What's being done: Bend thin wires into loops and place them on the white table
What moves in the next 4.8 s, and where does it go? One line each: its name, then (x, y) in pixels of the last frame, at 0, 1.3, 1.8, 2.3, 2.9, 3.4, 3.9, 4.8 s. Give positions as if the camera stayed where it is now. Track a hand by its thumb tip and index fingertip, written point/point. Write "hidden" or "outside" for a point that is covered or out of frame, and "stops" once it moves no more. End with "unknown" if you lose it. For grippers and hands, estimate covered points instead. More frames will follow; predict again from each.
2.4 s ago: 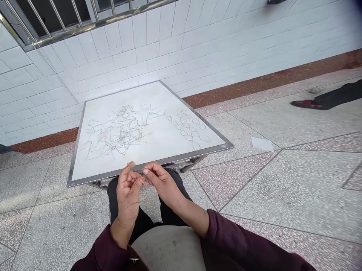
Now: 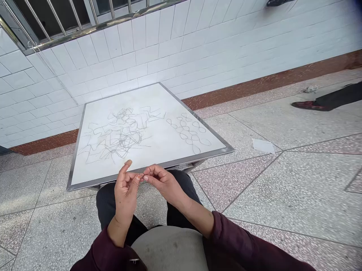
thin wire loop: (142, 175) (149, 162) (148, 165) (148, 172) (150, 166) (146, 178) (145, 182) (146, 182)
left hand: (138, 174)/(130, 161) (137, 177)/(138, 171) (138, 178)/(132, 162) (140, 179)/(133, 163) (135, 175)/(129, 161) (144, 178)/(129, 161) (145, 182)/(134, 162) (147, 182)/(135, 163)
right hand: (144, 176)/(144, 175) (148, 161)/(149, 163) (147, 166)/(148, 169) (149, 173)/(150, 175) (151, 167)/(151, 169) (148, 173)/(149, 176) (146, 180)/(146, 183) (146, 179)/(148, 183)

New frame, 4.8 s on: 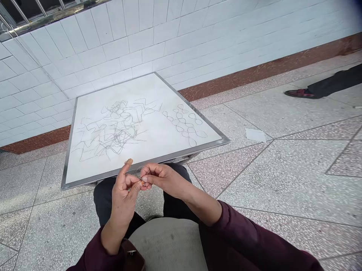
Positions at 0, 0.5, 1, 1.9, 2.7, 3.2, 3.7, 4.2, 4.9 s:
thin wire loop: (140, 178) (143, 176) (143, 175) (139, 168) (137, 167) (137, 168) (137, 171) stops
left hand: (141, 178)/(130, 159) (140, 175)/(135, 160) (141, 175)/(135, 159) (140, 170)/(136, 159) (139, 172)/(129, 160) (137, 172)/(129, 162) (136, 173)/(128, 162) (141, 176)/(130, 163) (140, 178)/(130, 163)
right hand: (140, 176)/(142, 179) (143, 172)/(146, 175) (144, 173)/(146, 175) (141, 165)/(141, 168) (138, 168)/(139, 170) (141, 168)/(137, 173) (139, 171)/(133, 169) (143, 169)/(134, 168) (142, 167)/(135, 167)

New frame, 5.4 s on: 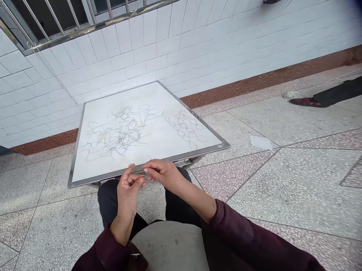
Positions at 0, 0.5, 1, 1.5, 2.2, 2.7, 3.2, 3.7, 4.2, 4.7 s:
right hand: (143, 170)/(142, 171) (151, 171)/(136, 169) (148, 167)/(137, 169) (149, 167)/(135, 167) (146, 168)/(137, 168) (146, 167)/(145, 169) (139, 171)/(141, 174) (140, 170)/(142, 174) (140, 177)/(140, 177) (141, 177)/(139, 181)

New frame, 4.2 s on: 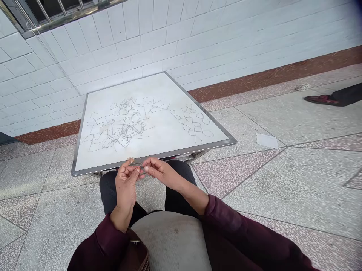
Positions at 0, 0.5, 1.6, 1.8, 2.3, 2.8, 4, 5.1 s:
thin wire loop: (140, 166) (140, 166) (136, 166) (136, 166) (139, 168) (140, 170) (142, 171) (160, 154)
left hand: (139, 167)/(132, 159) (140, 168)/(133, 160) (135, 165)/(128, 159) (135, 165)/(129, 159) (138, 168)/(132, 161) (137, 168)/(131, 161) (141, 175)/(136, 163) (136, 175)/(133, 167)
right hand: (143, 168)/(142, 168) (144, 168)/(141, 172) (147, 168)/(145, 172) (147, 168)/(145, 171) (148, 170)/(146, 173) (144, 172)/(143, 173) (145, 167)/(144, 170) (163, 151)/(162, 155)

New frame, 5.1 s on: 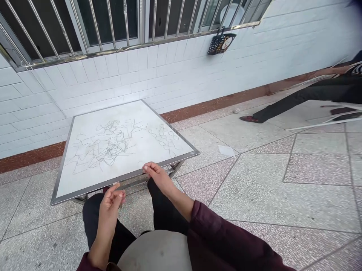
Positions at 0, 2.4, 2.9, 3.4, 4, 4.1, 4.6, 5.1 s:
thin wire loop: (143, 169) (157, 129) (153, 131) (160, 120) stops
right hand: (144, 166)/(144, 170) (161, 129)/(158, 131) (156, 135)/(153, 136) (163, 120)/(160, 120) (162, 123)/(159, 121) stops

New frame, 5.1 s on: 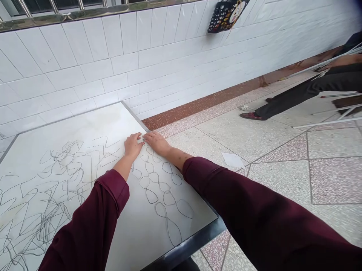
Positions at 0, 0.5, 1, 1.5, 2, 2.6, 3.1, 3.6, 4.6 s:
left hand: (142, 144)/(142, 134) (142, 143)/(142, 135) (138, 141)/(141, 133) (134, 140)/(134, 129) (134, 141)/(133, 129) (135, 141)/(136, 129) (134, 142)/(137, 131) stops
right hand: (145, 141)/(142, 138) (145, 139)/(142, 137) (148, 137)/(144, 136) (146, 139)/(146, 141) (142, 139)/(144, 140) (145, 139)/(148, 144) (145, 143)/(144, 142) stops

